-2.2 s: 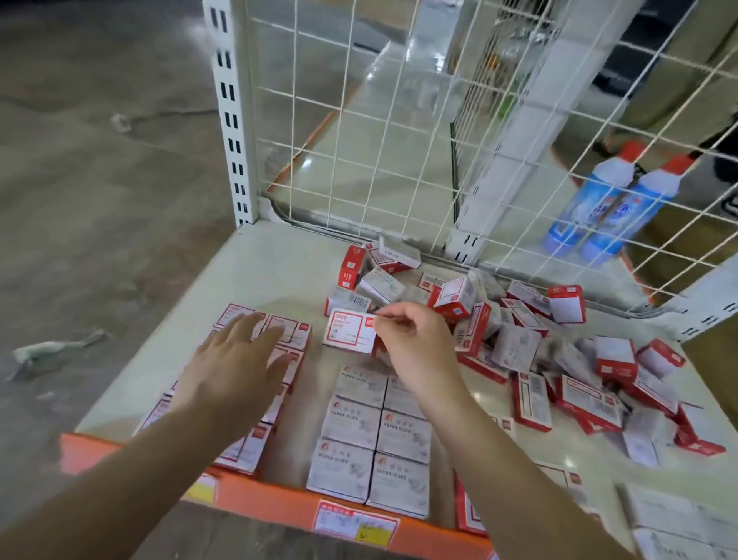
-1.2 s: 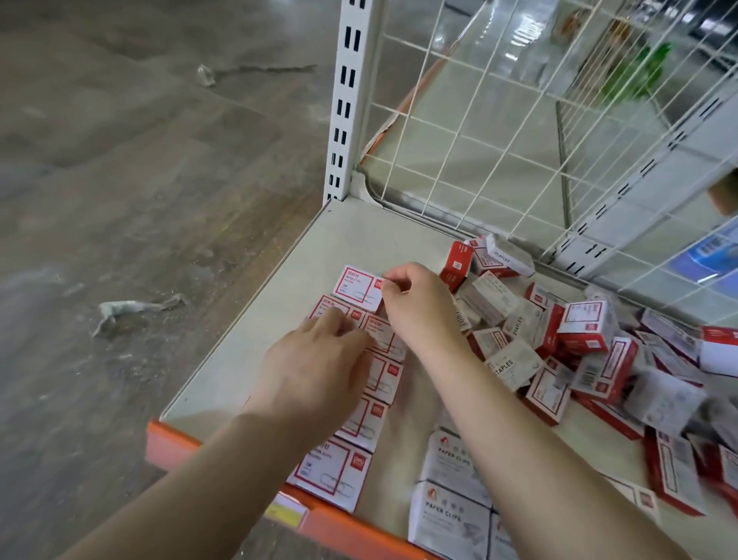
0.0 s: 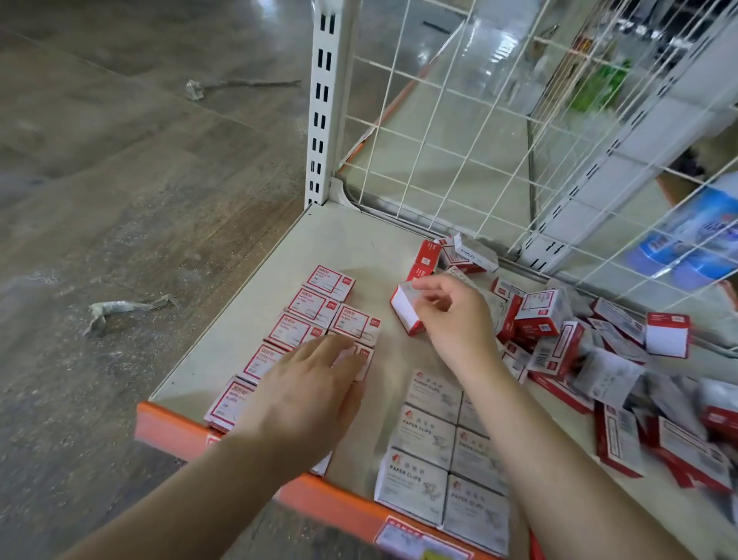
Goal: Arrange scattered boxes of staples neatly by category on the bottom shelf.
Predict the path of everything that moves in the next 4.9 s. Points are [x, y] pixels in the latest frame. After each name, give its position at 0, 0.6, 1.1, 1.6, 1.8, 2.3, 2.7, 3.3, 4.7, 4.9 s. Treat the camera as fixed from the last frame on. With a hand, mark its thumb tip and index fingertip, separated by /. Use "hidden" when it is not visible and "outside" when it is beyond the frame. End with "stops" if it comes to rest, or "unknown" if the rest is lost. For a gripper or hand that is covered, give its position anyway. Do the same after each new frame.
red and white paper clip box: [408, 307] [421, 315] [441, 371] [433, 377] [442, 380] [464, 411] [468, 355] [452, 358] [419, 308] [395, 295]
left hand: [359, 383]/[354, 385] [370, 360]/[377, 330] [406, 325]/[402, 366] [389, 351]/[407, 361] [408, 358]/[416, 355] [428, 390]/[425, 362] [445, 391]/[462, 392] [424, 363]/[434, 352] [354, 319]/[362, 285] [362, 317]/[371, 288]
right hand: [418, 295]/[409, 282] [433, 318]/[437, 294] [446, 373]/[440, 337] [451, 393]/[444, 355] [468, 363]/[452, 335] [454, 376]/[448, 357] [486, 335]/[477, 313] [457, 367]/[461, 345] [420, 319]/[419, 296] [398, 304]/[403, 282]

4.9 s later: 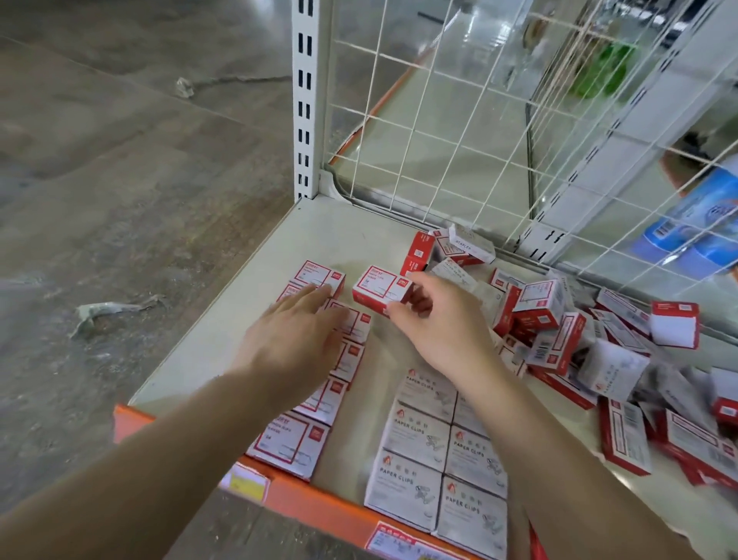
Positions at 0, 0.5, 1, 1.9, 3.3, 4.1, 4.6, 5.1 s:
red and white paper clip box: [383, 289] [360, 291] stops
white staples box: hidden hidden hidden [469, 348] [529, 400] [541, 427] [581, 436] [704, 508]
left hand: [349, 312]/[360, 282] [344, 311]/[359, 296] [348, 313]/[361, 290] [456, 402]/[461, 371] [488, 385]/[484, 367] [485, 401]/[497, 392] [516, 434]/[514, 400] [653, 559]/[660, 499]
right hand: [388, 298]/[393, 275] [366, 299]/[361, 293] [367, 296]/[365, 294] [477, 359]/[470, 305] [523, 423]/[532, 362] [580, 431]/[584, 404] [597, 471]/[603, 417] [728, 548]/[718, 502]

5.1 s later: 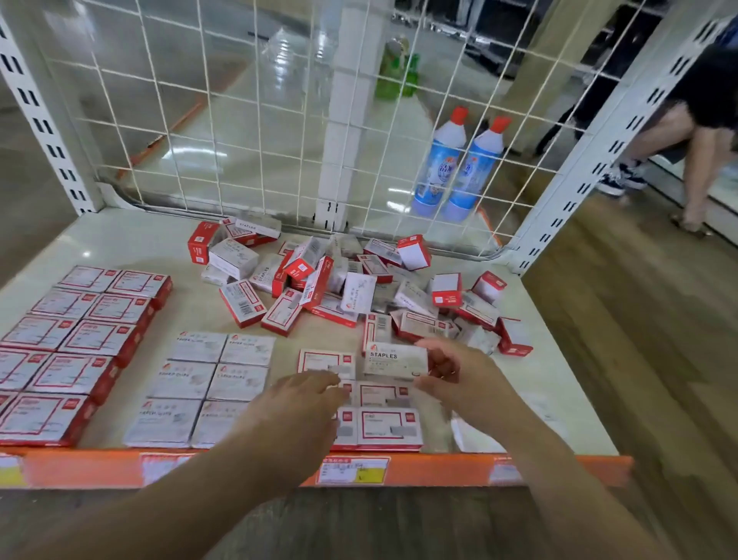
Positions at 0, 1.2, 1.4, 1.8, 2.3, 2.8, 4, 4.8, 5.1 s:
white staples box: [395, 360] [472, 370] [472, 371] [472, 374] stops
white paper clip box: [479, 339] [479, 339] [479, 339] [479, 339] [479, 339] [479, 339] [473, 336] [390, 375] [379, 384]
left hand: [351, 400]/[367, 363] [482, 417]/[489, 383] [484, 416]/[489, 389] [484, 410]/[485, 389] [477, 404]/[482, 382] [476, 403]/[483, 383] [415, 362]/[418, 341] [374, 361]/[377, 353] [356, 354]/[363, 346]
right hand: [411, 380]/[401, 353] [491, 376]/[478, 351] [490, 378]/[477, 351] [493, 378]/[475, 352] [494, 373]/[472, 360] [490, 371]/[478, 353] [468, 352]/[481, 327] [405, 361]/[395, 335] [389, 355]/[376, 356]

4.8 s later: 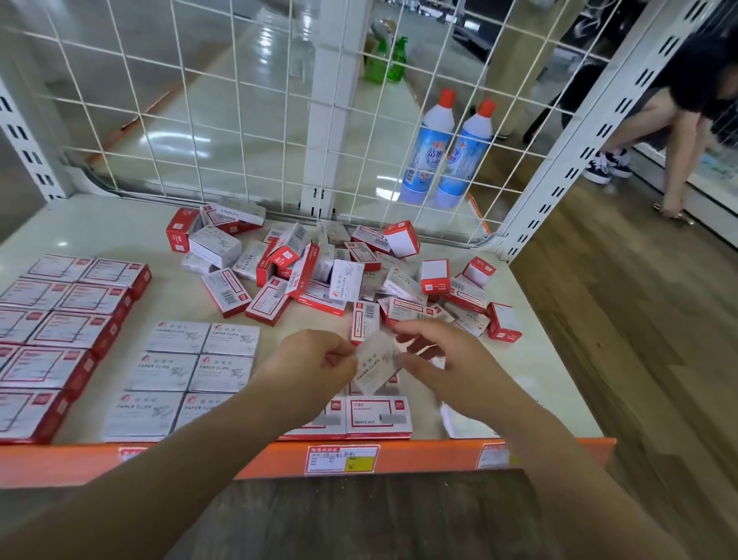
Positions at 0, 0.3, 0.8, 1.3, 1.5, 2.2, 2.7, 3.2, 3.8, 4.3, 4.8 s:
white paper clip box: [376, 363] [363, 372] [337, 339] [317, 340] [308, 328] [235, 303] [207, 304] [209, 302] [190, 307] stops
left hand: [359, 349]/[363, 340] [340, 342]/[348, 334] [309, 335]/[310, 316] [286, 334]/[291, 313] [270, 333]/[278, 310] [199, 339]/[214, 308] [192, 337]/[216, 314] [198, 341]/[216, 308] [199, 343]/[216, 309] [192, 334]/[215, 316] [191, 335]/[214, 314]
right hand: [391, 348]/[380, 322] [375, 343]/[361, 344] [347, 350]/[350, 318] [325, 356]/[324, 311] [314, 344]/[313, 306] [246, 300]/[257, 275] [227, 291]/[239, 298] [223, 294]/[235, 280] [203, 304]/[206, 285] stops

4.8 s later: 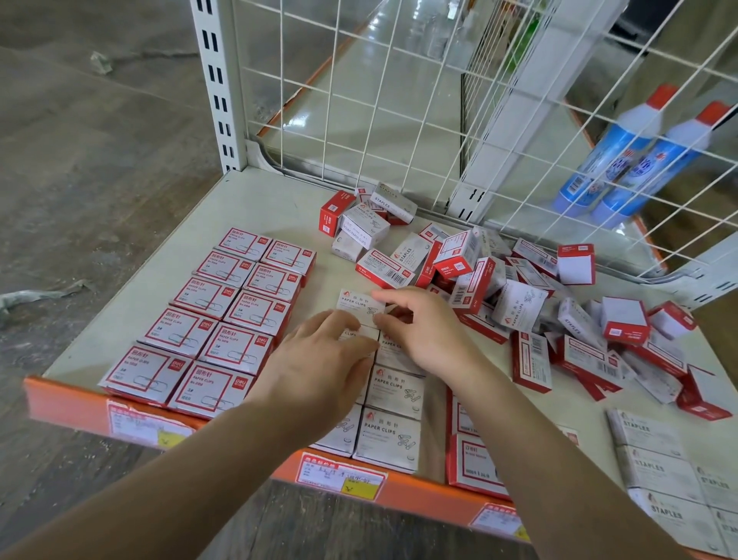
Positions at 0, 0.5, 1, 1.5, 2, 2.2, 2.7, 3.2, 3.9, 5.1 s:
red and white staples box: [385, 270] [385, 273] [387, 273] [396, 277] [436, 303] [442, 328] [443, 360] [455, 354] [463, 354] [488, 371]
left hand: [376, 345]/[389, 322] [385, 343]/[400, 308] [388, 337]/[402, 308] [382, 345]/[396, 309] [390, 323]/[391, 297] [402, 318]/[399, 303] [412, 339]/[435, 352] [417, 321]/[441, 352] [422, 354]/[448, 363] [442, 362]/[445, 347]
right hand: [371, 311]/[366, 284] [407, 281]/[406, 260] [399, 283]/[407, 270] [405, 287]/[416, 267] [449, 324]/[458, 296] [459, 353]/[470, 315] [466, 387]/[475, 343] [492, 355]/[476, 337] [485, 375]/[491, 328] [515, 393]/[510, 345]

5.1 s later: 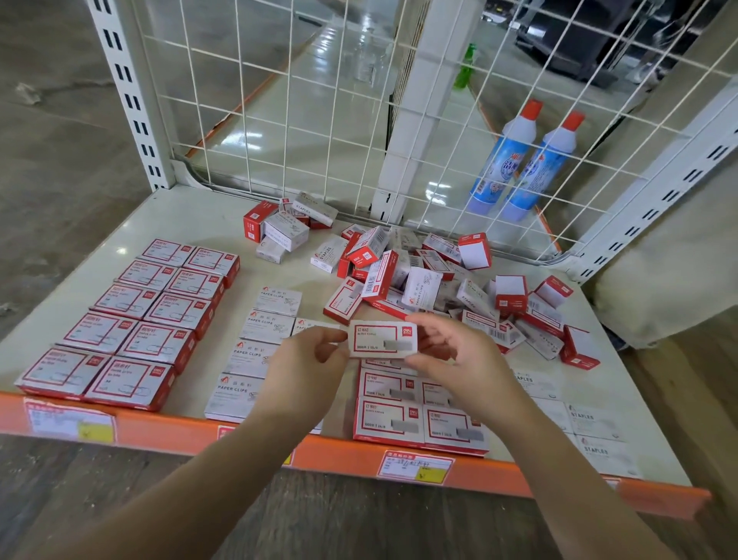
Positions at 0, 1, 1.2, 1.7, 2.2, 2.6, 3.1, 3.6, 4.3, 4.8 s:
red and white staples box: [383, 339] [451, 366] [450, 363] [446, 365] [441, 365] [441, 365] [441, 365] [441, 365] [441, 365] hidden
red and white staples box: [437, 330] [437, 330] [437, 330] [437, 330] [437, 330] [437, 328] [436, 327] [440, 326] [459, 331] [437, 354]
left hand: [342, 336]/[348, 325] [440, 387]/[439, 373] [438, 380]/[436, 365] [443, 377]/[442, 357] [445, 380]/[443, 361] [421, 369]/[421, 342] [417, 371]/[416, 345] [413, 378]/[410, 345] [418, 377]/[420, 343] [399, 332]/[397, 325]
right hand: [402, 354]/[395, 315] [462, 371]/[448, 360] [461, 371]/[448, 355] [458, 370]/[446, 355] [468, 359]/[453, 347] [427, 337]/[445, 351] [414, 332]/[439, 348] [428, 333]/[444, 348] [460, 342]/[461, 341] [443, 371]/[439, 345]

